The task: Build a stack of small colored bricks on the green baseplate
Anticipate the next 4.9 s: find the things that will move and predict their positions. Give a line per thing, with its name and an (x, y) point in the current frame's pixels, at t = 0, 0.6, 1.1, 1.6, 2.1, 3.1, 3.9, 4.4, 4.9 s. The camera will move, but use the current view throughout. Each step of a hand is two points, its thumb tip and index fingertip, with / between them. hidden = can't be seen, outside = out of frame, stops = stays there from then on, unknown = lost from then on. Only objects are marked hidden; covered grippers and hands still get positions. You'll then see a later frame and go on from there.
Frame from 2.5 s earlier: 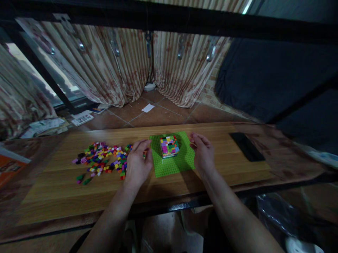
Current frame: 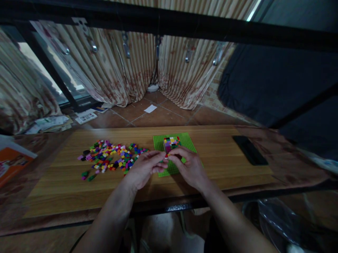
small yellow brick: (166, 158) (168, 159) (186, 142) (180, 147) (176, 146) hidden hidden hidden hidden
small white brick: hidden hidden (156, 152) (156, 151) (156, 152) (161, 155) (165, 154) (180, 146) (183, 146)
left hand: (168, 155)/(167, 157) (169, 157)/(166, 158) (156, 150)/(159, 148) (155, 150)/(159, 150) (155, 150)/(159, 150) (162, 151)/(164, 153) (168, 154)/(166, 154) stops
right hand: (169, 157)/(167, 159) (170, 157)/(169, 157) (187, 144)/(186, 142) (181, 148)/(180, 148) (177, 148)/(178, 146) (176, 147)/(177, 144) (166, 158)/(165, 154) (180, 147)/(179, 148) (184, 145)/(183, 144)

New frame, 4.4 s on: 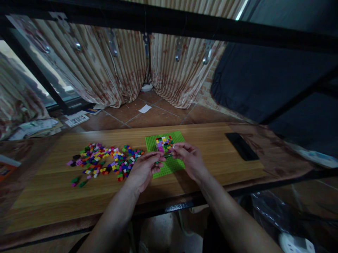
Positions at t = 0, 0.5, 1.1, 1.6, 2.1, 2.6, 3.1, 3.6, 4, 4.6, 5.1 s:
small pink brick: hidden hidden hidden hidden hidden hidden hidden hidden (163, 155) (165, 155) (172, 150)
left hand: (163, 156)/(162, 155) (161, 155)/(161, 154) (161, 155)/(160, 154) (159, 155)/(159, 154) (160, 155)/(160, 154) (161, 156)/(161, 155) (162, 156)/(161, 155) (164, 153)/(164, 157) (164, 150)/(165, 163) (167, 152)/(166, 163) (166, 151)/(169, 160)
right hand: (174, 147)/(173, 148) (178, 145)/(177, 144) (171, 151)/(163, 147) (173, 151)/(167, 144) (169, 147)/(171, 140) (166, 148)/(169, 140) (165, 147)/(168, 140) (170, 150)/(168, 150) (164, 159)/(161, 156) (167, 157)/(163, 157) (173, 152)/(170, 152)

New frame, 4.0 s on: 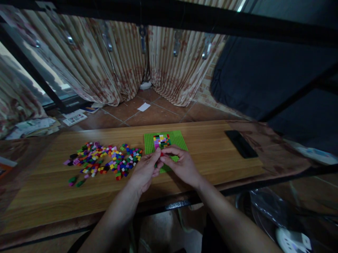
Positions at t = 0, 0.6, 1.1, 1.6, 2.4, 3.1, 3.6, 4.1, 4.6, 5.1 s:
small pink brick: (161, 154) (164, 154) (171, 148) (168, 148) (168, 148) hidden hidden hidden hidden hidden
small green brick: hidden hidden hidden hidden hidden (154, 155) (157, 155) (159, 155) (174, 145) (168, 145)
left hand: (163, 148)/(163, 162) (165, 150)/(165, 161) (164, 149)/(168, 158) (157, 149)/(158, 155) (156, 149)/(158, 156) (143, 144)/(156, 149) (157, 155)/(157, 150) (161, 157)/(160, 161) (156, 154)/(154, 155) (155, 153)/(152, 156)
right hand: (162, 157)/(159, 154) (165, 156)/(161, 155) (172, 151)/(169, 151) (168, 149)/(167, 150) (169, 151)/(165, 152) (165, 154)/(160, 150) (159, 159)/(155, 158) (162, 158)/(160, 158) (175, 145)/(174, 145) (169, 147)/(166, 147)

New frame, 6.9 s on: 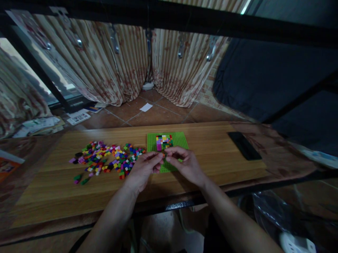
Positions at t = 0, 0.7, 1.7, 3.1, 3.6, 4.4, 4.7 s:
small orange brick: (164, 154) (167, 157) (172, 146) hidden hidden hidden hidden
left hand: (166, 156)/(164, 158) (169, 158)/(167, 161) (159, 151)/(157, 155) (158, 151)/(157, 154) (150, 150)/(149, 153) (108, 146)/(109, 148) (107, 147)/(107, 150)
right hand: (168, 158)/(166, 152) (168, 159)/(165, 158) (172, 147)/(173, 147) (175, 138)/(174, 141) (167, 141)/(170, 142) (140, 169)/(134, 167) (135, 170)/(133, 170)

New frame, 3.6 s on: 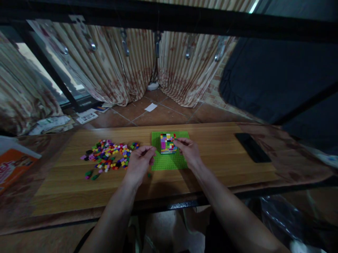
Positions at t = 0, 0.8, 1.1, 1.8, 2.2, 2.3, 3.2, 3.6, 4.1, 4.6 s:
small blue brick: hidden hidden (139, 164) (175, 149) (178, 147) (176, 147) (176, 143) hidden hidden hidden
left hand: (158, 149)/(156, 151) (117, 144)/(118, 146) (117, 145)/(116, 147) (141, 146)/(141, 150) (158, 149)/(160, 149) (162, 150)/(163, 146) (161, 152)/(162, 147) (161, 153)/(161, 148) (154, 151)/(154, 148) (144, 188)/(144, 182)
right hand: (173, 140)/(176, 141) (146, 167)/(141, 165) (142, 167)/(139, 168) (173, 151)/(176, 152) (180, 149)/(177, 148) (178, 148)/(175, 147) (175, 143)/(176, 143) (175, 143)/(177, 143) (182, 152)/(179, 153) (192, 161)/(187, 160)

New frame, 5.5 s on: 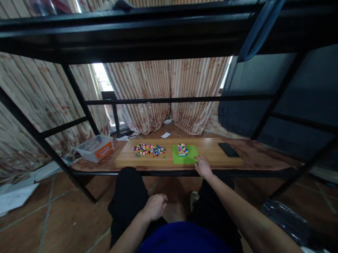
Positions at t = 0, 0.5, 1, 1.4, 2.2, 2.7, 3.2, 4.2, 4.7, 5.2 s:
small yellow brick: hidden hidden hidden hidden hidden hidden hidden (159, 157) (170, 163) (180, 157)
left hand: (165, 204)/(168, 204) (170, 225)/(172, 227) (166, 204)/(169, 203) (167, 162)/(169, 157) (155, 155)/(156, 151) (152, 152)/(145, 149) (148, 151)/(145, 148) (156, 156)/(157, 160) (170, 164)/(169, 168) (175, 159)/(173, 162)
right hand: (196, 163)/(193, 159) (200, 169)/(198, 167) (180, 142)/(181, 139) (175, 145)/(177, 145) (160, 146)/(161, 143) (152, 147)/(151, 147) (156, 148)/(154, 148) (159, 159)/(156, 159) (168, 164)/(168, 164) (180, 155)/(179, 157)

